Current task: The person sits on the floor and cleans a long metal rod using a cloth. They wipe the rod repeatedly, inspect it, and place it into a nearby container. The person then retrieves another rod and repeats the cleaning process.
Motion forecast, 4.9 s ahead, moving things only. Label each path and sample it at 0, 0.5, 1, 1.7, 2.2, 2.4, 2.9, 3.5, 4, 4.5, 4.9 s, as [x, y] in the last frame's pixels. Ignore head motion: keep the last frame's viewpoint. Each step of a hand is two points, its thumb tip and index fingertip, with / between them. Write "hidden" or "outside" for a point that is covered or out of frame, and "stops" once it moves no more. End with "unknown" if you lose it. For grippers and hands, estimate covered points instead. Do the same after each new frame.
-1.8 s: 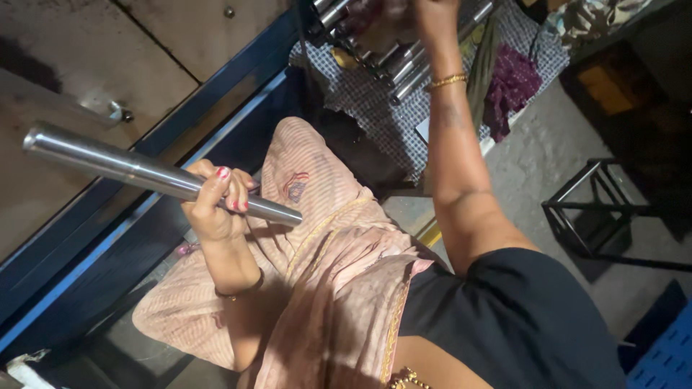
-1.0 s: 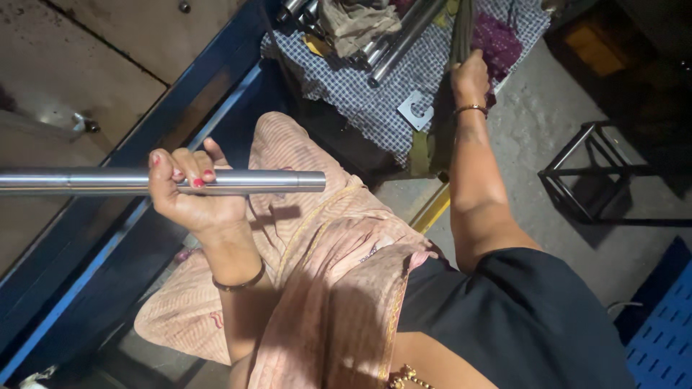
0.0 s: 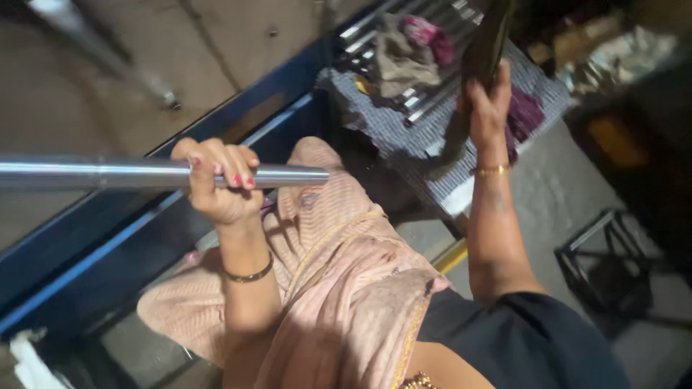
shiny steel tube: [146, 175] [88, 256] [74, 289] [99, 240] [52, 278] [56, 269] [68, 253] [251, 144] [321, 138] [319, 184] [234, 232]
olive green cleaning cloth on a stick: [478, 70] [358, 62] [314, 129] [282, 150] [275, 173] [252, 168] outside outside [371, 18] [462, 56] [463, 114]
left hand: [192, 156]/[208, 169] [11, 264]/[51, 260] [13, 295]/[45, 294] [40, 239]/[75, 240] outside/[26, 281] outside/[25, 275] [57, 223]/[83, 230] [268, 153]/[254, 138] [330, 140]/[315, 138] [340, 180]/[332, 161] [260, 216]/[250, 210]
right hand: [470, 83]/[481, 64] [415, 80]/[409, 68] [384, 81]/[365, 90] [296, 138]/[272, 149] [380, 144]/[362, 127] [355, 82]/[356, 100] [206, 172]/[177, 159] [260, 48]/[209, 37] outside/[371, 13] outside/[498, 6] [527, 38]/[514, 45]

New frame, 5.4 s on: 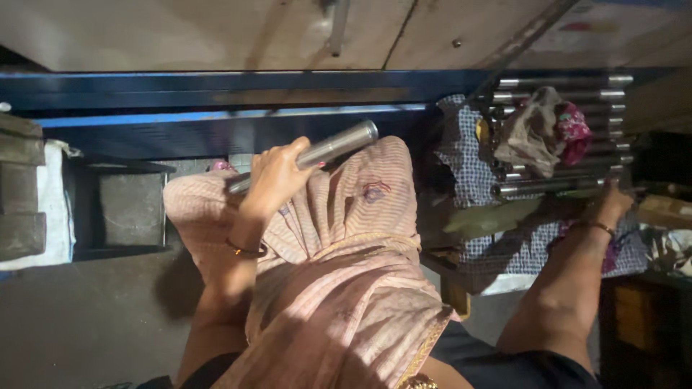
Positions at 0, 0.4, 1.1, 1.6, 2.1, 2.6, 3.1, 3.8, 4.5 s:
shiny steel tube: [301, 161] [314, 177] [221, 203] [259, 226] [253, 205] [225, 233] [210, 252] [103, 225] [242, 202]
olive green cleaning cloth on a stick: [546, 209] [491, 219] stops
left hand: [322, 163]/[309, 152] [320, 175]/[315, 168] [236, 194]/[236, 191] [286, 213]/[276, 197] [273, 201]/[269, 188] [240, 240]/[240, 219] [220, 263]/[218, 248] [154, 203]/[136, 205] [221, 159]/[228, 176]
right hand: [621, 159]/[628, 162] [437, 150]/[455, 106] [278, 238]/[267, 225] [256, 249]/[242, 219] [265, 217]/[254, 187] [254, 237]/[248, 203] [244, 245]/[237, 217] [294, 176]/[285, 142] [254, 246]/[239, 212]

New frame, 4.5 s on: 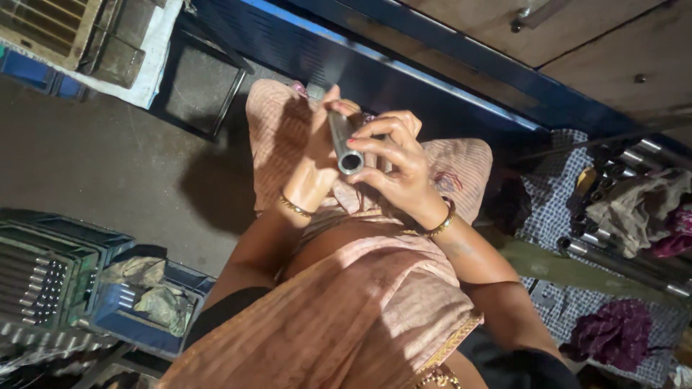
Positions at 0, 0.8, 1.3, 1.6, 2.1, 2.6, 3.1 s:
shiny steel tube: [342, 135] [341, 133] [297, 119] [293, 120] [289, 114] [310, 110] [351, 131]
left hand: [331, 86]/[330, 105] [343, 92]/[344, 115] [280, 85]/[285, 100] [273, 89]/[282, 99] [265, 97]/[287, 90] [291, 100]/[294, 86] [344, 111]/[353, 113]
right hand: [347, 181]/[353, 143] [339, 194]/[340, 159] [348, 175]/[353, 147] [349, 171]/[355, 142] [363, 148]/[373, 124] [358, 145]/[379, 119] [333, 175]/[347, 138]

